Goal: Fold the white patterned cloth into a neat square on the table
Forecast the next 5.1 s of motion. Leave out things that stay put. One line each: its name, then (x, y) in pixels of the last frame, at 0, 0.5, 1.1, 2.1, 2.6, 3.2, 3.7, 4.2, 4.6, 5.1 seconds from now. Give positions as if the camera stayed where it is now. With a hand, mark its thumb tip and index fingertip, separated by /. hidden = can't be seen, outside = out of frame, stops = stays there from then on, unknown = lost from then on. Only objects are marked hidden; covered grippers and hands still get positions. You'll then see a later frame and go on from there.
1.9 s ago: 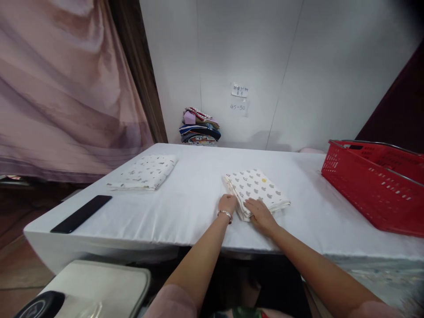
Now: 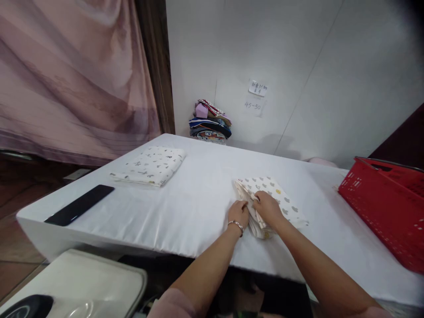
left hand: (244, 207)/(249, 203) (246, 206)/(249, 205) (249, 188)/(244, 193) (239, 184)/(240, 187) (240, 179)/(239, 185) (238, 178)/(238, 183) (237, 178)/(235, 181) (253, 196)/(252, 190) (251, 196)/(247, 185) (246, 201)/(239, 185)
right hand: (256, 201)/(255, 201) (252, 210)/(249, 207) (262, 233)/(254, 216) (264, 239)/(252, 225) (265, 240)/(252, 225) (263, 240)/(253, 224) (264, 240)/(253, 224) (262, 240)/(253, 223) (289, 208)/(286, 198) (284, 208)/(284, 205)

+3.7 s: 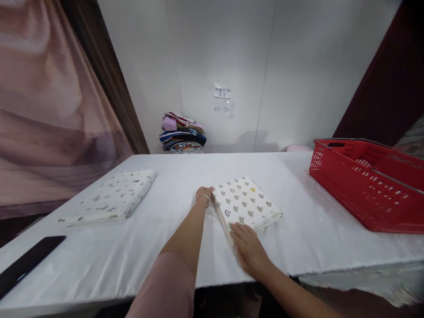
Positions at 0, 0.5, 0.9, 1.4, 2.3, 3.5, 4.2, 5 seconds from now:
white cloth with gray bear pattern: (244, 203) (245, 202) (241, 206) (241, 207) (241, 209) (236, 206) (227, 204) (228, 205)
left hand: (212, 187)/(211, 191) (229, 202)/(229, 196) (227, 203)/(222, 193) (223, 209)/(215, 194) (230, 215)/(224, 202) (219, 205)/(207, 195) (212, 225)/(214, 216) (205, 209)/(199, 205)
right hand: (242, 248)/(229, 234) (240, 249)/(229, 234) (262, 206)/(259, 196) (261, 206)/(262, 202) (244, 207)/(243, 197) (254, 210)/(259, 197) (243, 233)/(238, 222) (245, 205)/(252, 195)

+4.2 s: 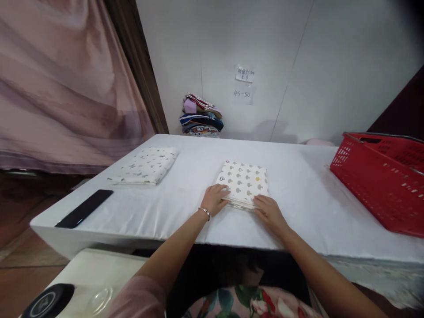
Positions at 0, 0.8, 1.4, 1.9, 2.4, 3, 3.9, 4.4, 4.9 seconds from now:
white cloth with gray bear pattern: (242, 183) (242, 186) (250, 188) (253, 188) (256, 188) (252, 186) stops
left hand: (228, 199)/(230, 192) (222, 186)/(215, 182) (235, 191)/(227, 188) (223, 183)/(223, 179) (224, 174)/(225, 169) (222, 171)/(225, 169) (226, 178)/(226, 171) (248, 210)/(250, 199) (247, 207)/(250, 201)
right hand: (255, 209)/(252, 200) (259, 187)/(266, 180) (268, 187)/(273, 177) (243, 198)/(242, 187) (239, 207)/(237, 193) (238, 207)/(236, 192) (240, 197)/(238, 185) (286, 200)/(283, 190) (287, 197)/(282, 193)

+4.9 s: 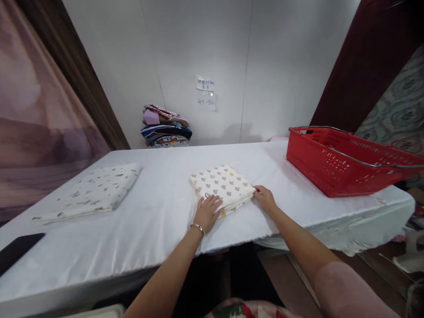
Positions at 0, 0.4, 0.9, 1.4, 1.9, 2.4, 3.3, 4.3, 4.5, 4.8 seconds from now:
left hand: (221, 209)/(223, 203) (221, 210)/(224, 203) (227, 213)/(227, 201) (220, 211)/(223, 203) (225, 208)/(225, 205) (226, 204)/(225, 205) (228, 207)/(227, 207) (225, 201)/(224, 206) stops
right hand: (255, 191)/(251, 188) (255, 191)/(252, 189) (256, 192)/(250, 186) (254, 194)/(248, 190) (248, 196)/(240, 192) (243, 195)/(239, 196) (246, 198)/(241, 197) (244, 194)/(242, 196) stops

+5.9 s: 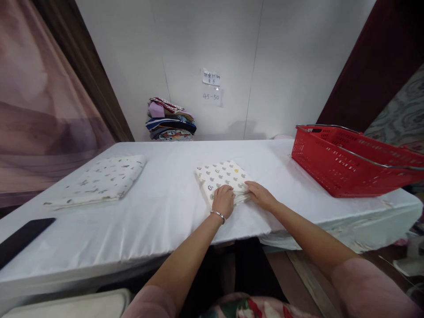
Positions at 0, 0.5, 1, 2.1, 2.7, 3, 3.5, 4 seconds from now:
left hand: (233, 195)/(235, 198) (233, 194)/(235, 197) (233, 195)/(235, 198) (229, 204)/(233, 204) (230, 205)/(234, 202) (211, 188)/(203, 183) (203, 185)/(196, 173) (204, 191)/(205, 185)
right hand: (250, 193)/(245, 192) (246, 193)/(241, 194) (248, 192)/(243, 191) (253, 195)/(248, 194) (239, 199)/(235, 191) (246, 179)/(248, 173) (241, 190)/(247, 178) (229, 202)/(226, 191)

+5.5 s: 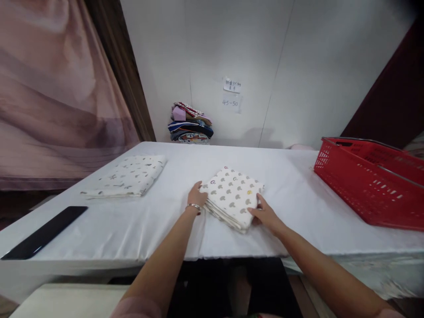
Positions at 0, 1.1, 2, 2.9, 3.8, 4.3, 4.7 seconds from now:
white cloth with gray bear pattern: (233, 195) (228, 197) (231, 198) (235, 199) (232, 201) (225, 197) (222, 199)
left hand: (205, 195)/(202, 183) (225, 203)/(222, 193) (231, 232)/(235, 223) (207, 208)/(204, 202) (209, 193)/(201, 185) (207, 187)/(200, 177) (216, 202)/(212, 192)
right hand: (252, 207)/(258, 193) (251, 186)/(254, 180) (255, 204)/(249, 197) (228, 227)/(223, 215) (252, 193)/(253, 184) (244, 196)/(244, 186) (229, 201)/(229, 191)

